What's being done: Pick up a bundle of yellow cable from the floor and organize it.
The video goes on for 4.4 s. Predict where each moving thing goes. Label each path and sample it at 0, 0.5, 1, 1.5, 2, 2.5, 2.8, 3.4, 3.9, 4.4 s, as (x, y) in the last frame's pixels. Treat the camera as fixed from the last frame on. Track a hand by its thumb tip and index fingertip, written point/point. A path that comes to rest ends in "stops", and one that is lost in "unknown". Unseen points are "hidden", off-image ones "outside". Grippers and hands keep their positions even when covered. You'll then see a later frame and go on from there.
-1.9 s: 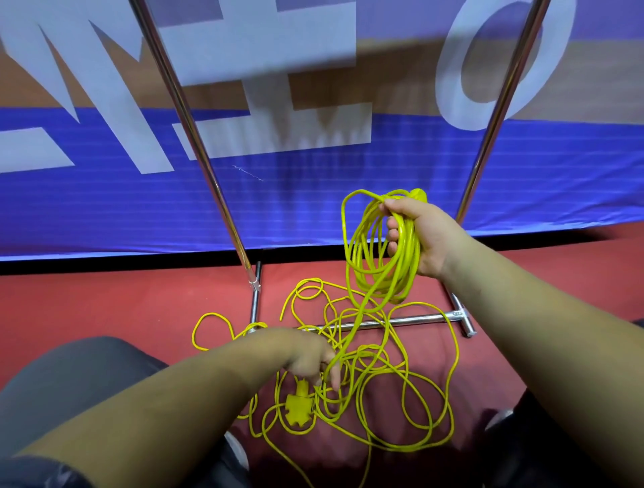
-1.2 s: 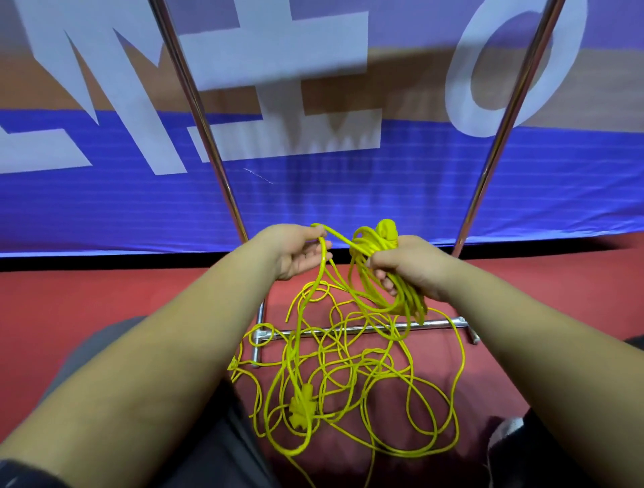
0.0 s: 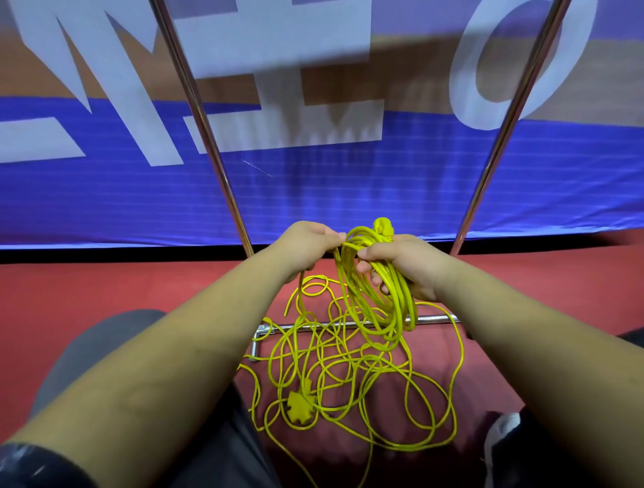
yellow cable with plug: (379, 287) (391, 284) (375, 292) (382, 280) (411, 265) (435, 263) (411, 268) (393, 291) (383, 293) (369, 293)
left hand: (346, 234)/(340, 249) (307, 264)/(308, 264) (338, 232)/(334, 240) (348, 291)/(351, 299) (295, 346)/(284, 337) (292, 279)/(297, 277) (311, 242)/(301, 254) (311, 241)/(313, 267) (342, 258)/(341, 260) (351, 231)/(343, 245)
right hand: (359, 255)/(359, 263) (367, 255)/(378, 265) (353, 262)/(348, 265) (370, 232)/(365, 242) (409, 216)/(404, 227) (430, 213)/(427, 221) (402, 213)/(403, 229) (363, 258)/(385, 270) (351, 259)/(369, 275) (354, 262)/(349, 272)

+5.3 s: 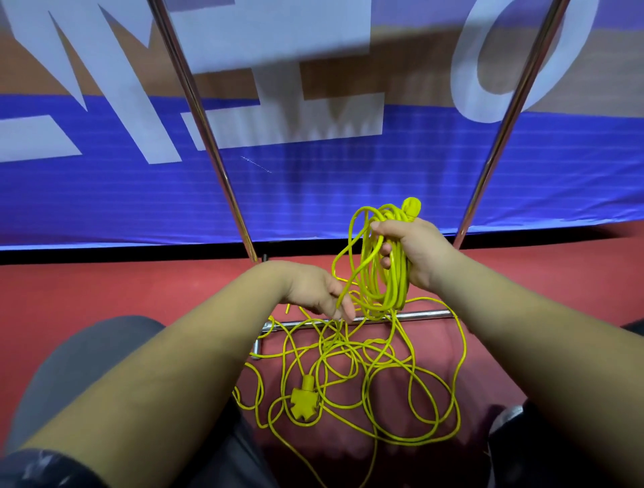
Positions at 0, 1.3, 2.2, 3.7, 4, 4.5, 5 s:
yellow cable with plug: (384, 265) (391, 272) (397, 245) (407, 272) (412, 272) (393, 272) (372, 296)
left hand: (335, 316)/(348, 315) (369, 272)/(381, 257) (305, 371)/(313, 354) (293, 229)/(314, 233) (311, 235)/(290, 248) (331, 226)/(337, 236) (336, 245)/(350, 233)
right hand: (370, 228)/(374, 228) (368, 224)/(372, 234) (399, 196)/(397, 197) (376, 230)/(391, 243) (381, 234)/(394, 248) (377, 242)/(376, 242) (352, 246)/(360, 267)

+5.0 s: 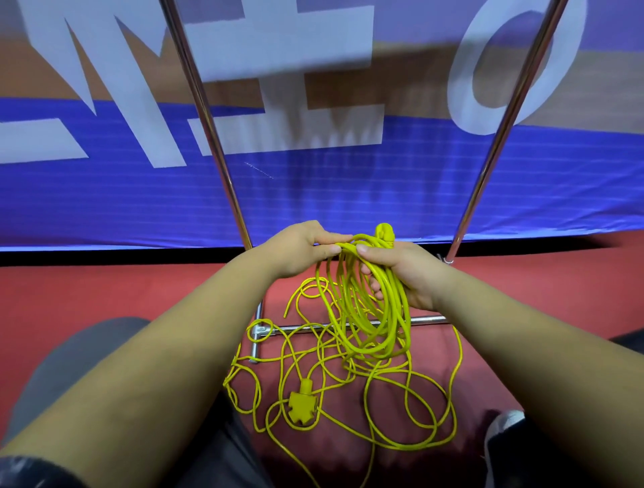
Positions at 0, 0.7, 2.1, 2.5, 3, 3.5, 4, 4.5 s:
yellow cable with plug: (372, 297) (376, 305) (394, 209) (409, 175) (419, 185) (409, 238) (388, 263) (380, 274)
left hand: (338, 247)/(351, 236) (337, 276)/(347, 260) (332, 243)/(344, 257) (364, 345)/(387, 335) (341, 272)/(339, 282) (348, 224)/(352, 226) (341, 214)/(344, 215) (352, 213)/(346, 226)
right hand: (354, 248)/(361, 268) (360, 272)/(348, 276) (412, 175)/(407, 176) (440, 133)/(439, 131) (440, 148)/(440, 149) (397, 216)/(401, 218) (376, 239)/(376, 247) (364, 228)/(366, 243)

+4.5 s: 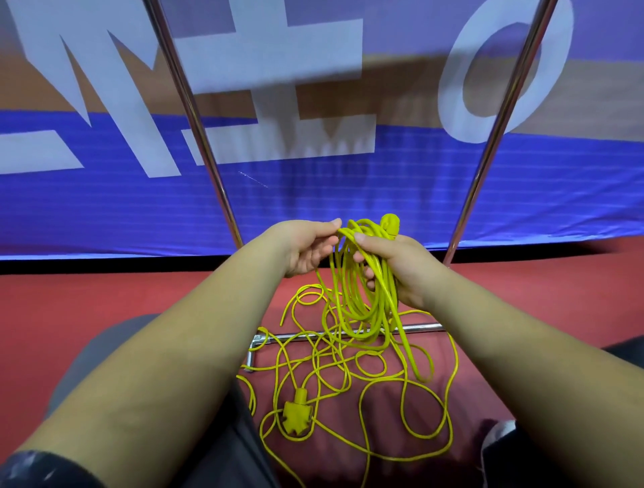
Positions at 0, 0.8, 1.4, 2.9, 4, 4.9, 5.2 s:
yellow cable with plug: (369, 285) (388, 248) (390, 233) (369, 247) (378, 268) (383, 241) (387, 231)
left hand: (341, 224)/(336, 236) (385, 369)/(416, 343) (336, 366)/(354, 369) (339, 204)/(342, 202) (327, 249)/(331, 254) (346, 351)/(358, 349) (314, 359)/(331, 356)
right hand: (353, 240)/(355, 254) (382, 208)/(380, 208) (407, 189)/(404, 193) (361, 223)/(361, 226) (366, 224)/(365, 228) (401, 188)/(400, 191) (417, 179)/(418, 183)

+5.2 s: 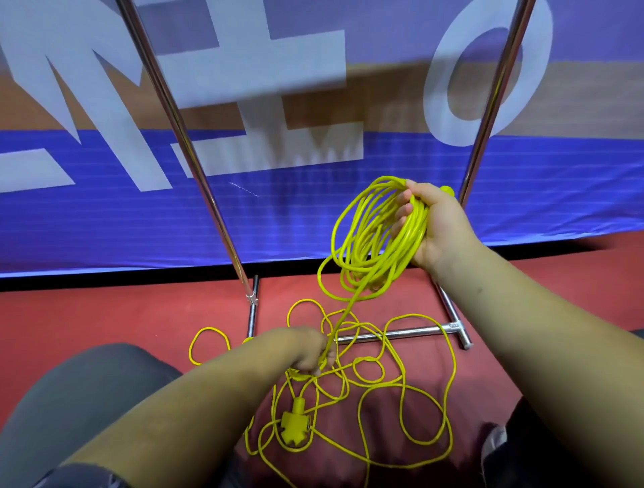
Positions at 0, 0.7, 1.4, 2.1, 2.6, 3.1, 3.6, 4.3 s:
yellow cable with plug: (375, 238) (403, 258) (367, 292) (380, 299) (368, 306) (371, 307) (368, 305) (363, 288)
left hand: (308, 369)/(326, 365) (321, 300)/(305, 299) (338, 247)/(330, 244) (342, 324)/(360, 276) (356, 293)/(355, 263) (338, 282)/(338, 269) (347, 273)/(326, 253) (338, 280)/(323, 237)
right hand: (402, 186)/(403, 190) (379, 229)/(384, 238) (332, 263)/(347, 271) (351, 261)/(363, 270) (343, 259)/(346, 265) (353, 261)/(353, 263) (350, 264)/(351, 266) (350, 253)/(350, 259)

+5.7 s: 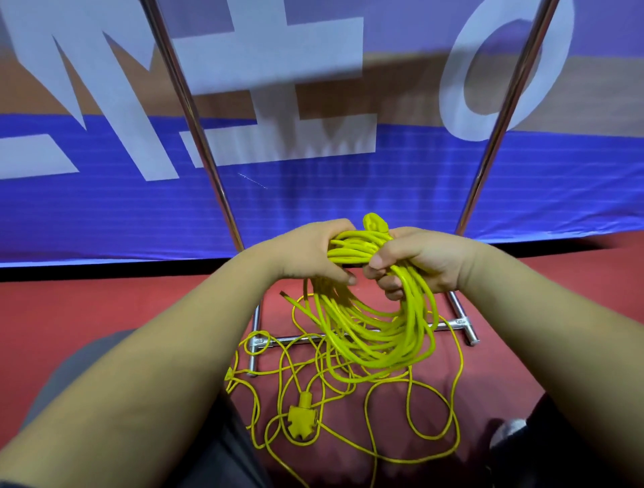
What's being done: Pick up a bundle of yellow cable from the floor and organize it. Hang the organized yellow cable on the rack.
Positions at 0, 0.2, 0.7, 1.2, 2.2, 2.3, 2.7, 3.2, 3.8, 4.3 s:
yellow cable with plug: (372, 302) (371, 297) (369, 293) (376, 296) (358, 254) (356, 251) (335, 201) (248, 12) outside outside
left hand: (352, 282)/(356, 246) (346, 254)/(345, 244) (365, 243)/(362, 221) (360, 245)/(369, 215) (324, 216)/(323, 194) (329, 218)/(336, 188) (302, 158)/(297, 158) outside outside outside
right hand: (371, 269)/(368, 265) (377, 266)/(373, 261) (364, 243)/(368, 232) (371, 243)/(383, 238) (387, 224)/(384, 214) (386, 221)/(381, 211) (351, 155)/(357, 142) outside outside outside

